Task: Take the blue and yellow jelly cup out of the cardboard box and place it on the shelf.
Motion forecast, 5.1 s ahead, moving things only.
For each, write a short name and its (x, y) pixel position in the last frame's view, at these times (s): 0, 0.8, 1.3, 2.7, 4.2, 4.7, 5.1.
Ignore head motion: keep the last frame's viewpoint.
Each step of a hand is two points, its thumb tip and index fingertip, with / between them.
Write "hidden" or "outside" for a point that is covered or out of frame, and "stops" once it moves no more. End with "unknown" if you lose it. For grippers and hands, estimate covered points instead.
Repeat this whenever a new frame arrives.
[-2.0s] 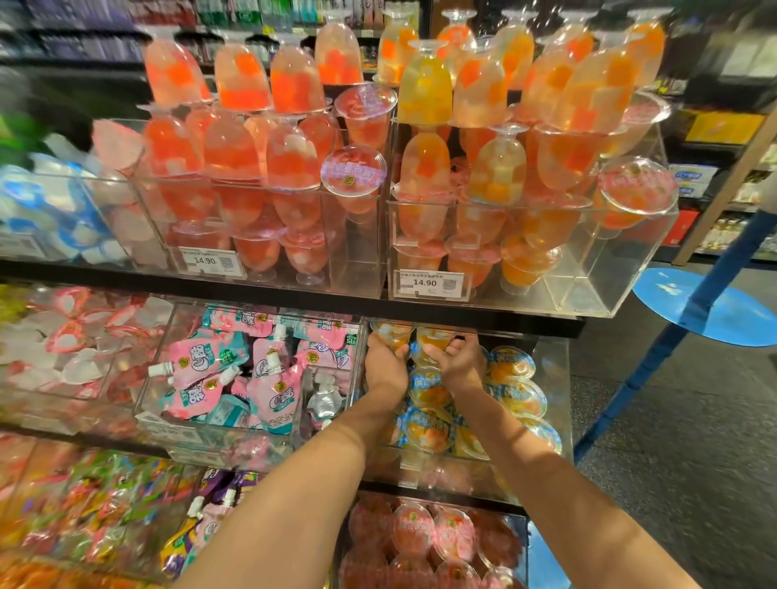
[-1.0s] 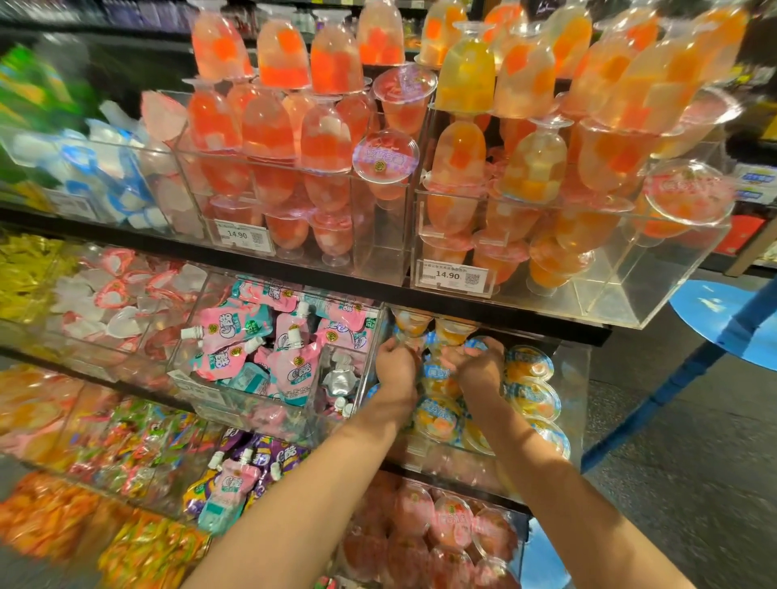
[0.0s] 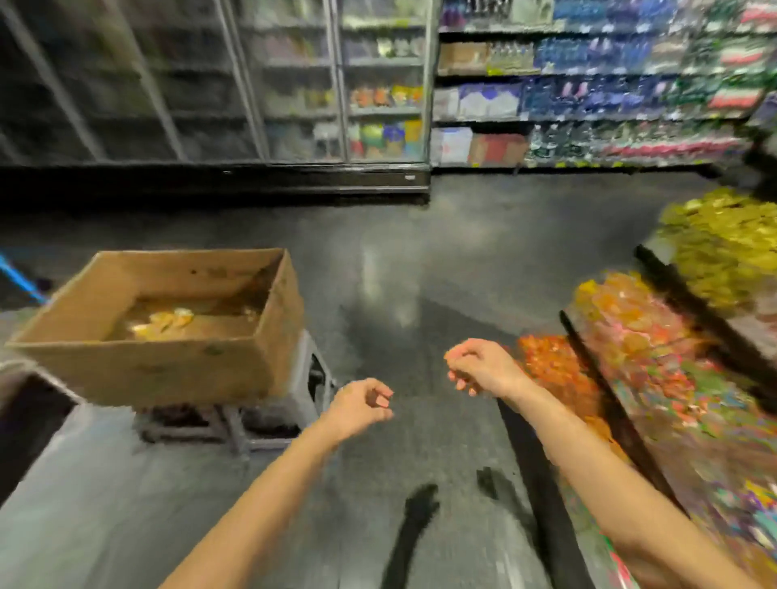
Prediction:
blue and yellow jelly cup: hidden hidden (93, 361) (160, 336) outside outside outside
blue and yellow jelly cup: hidden hidden hidden (164, 301) outside outside hidden
left hand: (387, 420)/(387, 403) (117, 338)/(118, 335) (88, 344)/(92, 349) (159, 328)/(158, 329) outside outside outside
right hand: (452, 363)/(450, 364) (179, 307)/(179, 312) (144, 346)/(145, 350) (154, 306)/(183, 305) outside outside unknown

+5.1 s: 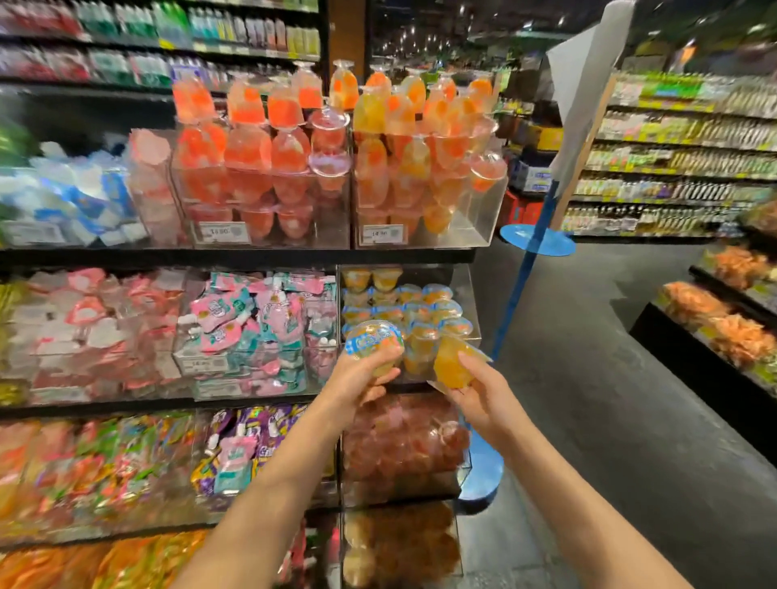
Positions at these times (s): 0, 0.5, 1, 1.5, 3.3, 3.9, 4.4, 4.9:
blue and yellow jelly cup: (374, 344) (385, 300) (386, 302) (385, 305) (443, 285) (442, 280) (445, 277) (451, 271)
blue and yellow jelly cup: (455, 362) (443, 290) (424, 282) (415, 277) stops
left hand: (402, 347)/(399, 344) (412, 308)/(400, 297) (409, 307)/(401, 309) (405, 319)/(396, 314) (407, 334)/(380, 305) (406, 335)/(380, 307) (409, 331)/(382, 305) (384, 344)/(381, 328)
right hand: (444, 359)/(438, 354) (432, 303)/(437, 289) (417, 295)/(423, 281) (403, 284)/(417, 276) (441, 291)/(459, 286) (436, 280)/(447, 273) (433, 283)/(439, 277) (426, 296)/(424, 299)

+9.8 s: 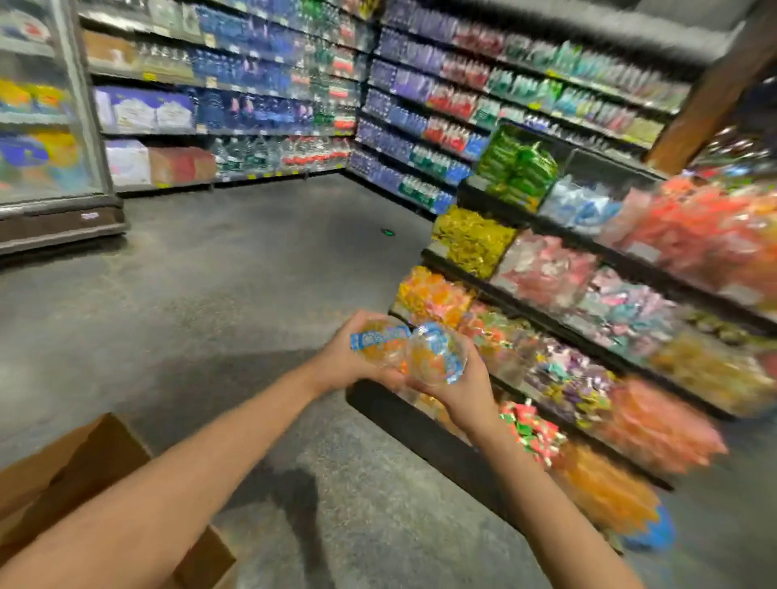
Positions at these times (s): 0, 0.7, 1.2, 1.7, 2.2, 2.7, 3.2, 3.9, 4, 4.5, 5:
blue and yellow jelly cup: (381, 342) (640, 379) (722, 345) (725, 325) (718, 324) (711, 321) (714, 322) (721, 321) (718, 321) (725, 323) (725, 323)
blue and yellow jelly cup: (437, 353) (679, 400) (770, 363) (769, 348) (737, 337) (730, 335) (731, 334) (740, 332) stops
left hand: (406, 383)/(388, 331) (643, 411)/(641, 366) (722, 368)/(720, 336) (727, 342)/(710, 318) (712, 338)/(706, 322) (708, 332)/(699, 325) (717, 335)/(700, 326) (711, 328)/(701, 322) (706, 329)/(693, 324) (701, 336)/(692, 329) (638, 340)/(639, 335)
right hand: (401, 383)/(432, 338) (661, 417)/(684, 387) (749, 374)/(773, 359) (750, 352)/(763, 349) (723, 338)/(728, 338) (717, 342)/(715, 337) (715, 341)/(727, 339) (725, 339)/(732, 337) (725, 338)/(732, 337) (733, 350)/(730, 350) (660, 333)/(670, 334)

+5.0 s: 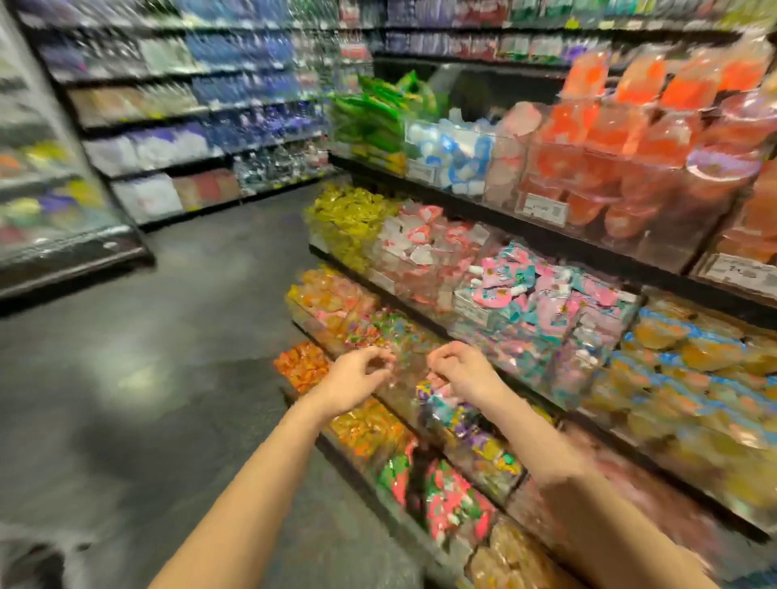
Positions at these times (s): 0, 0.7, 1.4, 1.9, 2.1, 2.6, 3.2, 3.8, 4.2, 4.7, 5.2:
left hand: (386, 376)/(395, 367) outside outside outside outside outside outside outside outside outside outside
right hand: (433, 363)/(433, 366) outside outside outside outside outside outside outside outside outside outside/(21, 534)

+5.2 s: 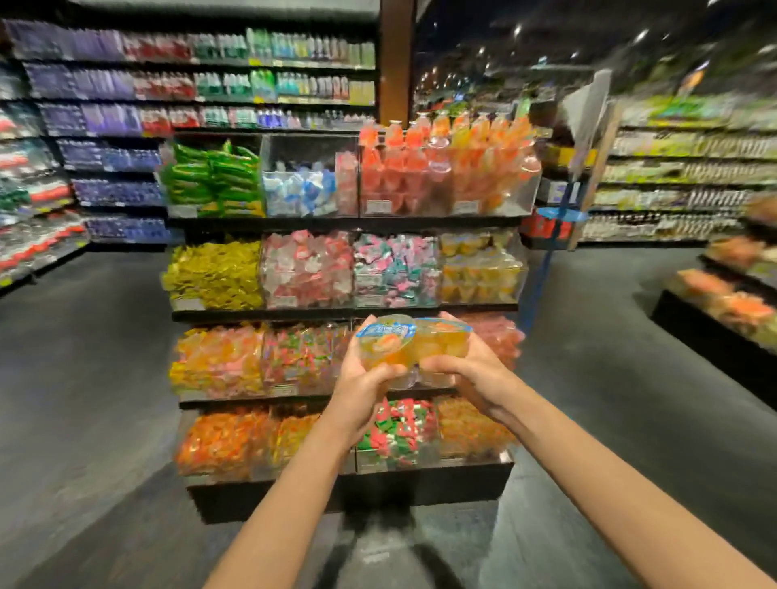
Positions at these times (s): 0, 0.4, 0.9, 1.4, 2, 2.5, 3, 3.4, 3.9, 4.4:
blue and yellow jelly cup: (387, 342) (463, 283) (485, 243) (474, 243) (473, 250) (488, 244) (517, 241) (510, 242) (509, 242) (520, 230)
blue and yellow jelly cup: (442, 344) (507, 288) (515, 247) (512, 236) (493, 240) stops
left hand: (405, 378)/(382, 320) (479, 301)/(458, 272) (497, 257)/(481, 239) (484, 256)/(467, 242) (480, 261)/(466, 251) (493, 258)/(482, 237) (504, 270)/(493, 253) (503, 282)/(490, 261) (508, 266)/(490, 260) (487, 257)/(486, 252)
right hand: (417, 372)/(424, 320) (499, 309)/(496, 282) (504, 255)/(511, 248) (503, 243)/(513, 241) (483, 248)/(493, 243) (499, 248)/(504, 235) (519, 250)/(512, 232) (505, 249)/(509, 237) (507, 243)/(507, 240) (500, 237)/(498, 236)

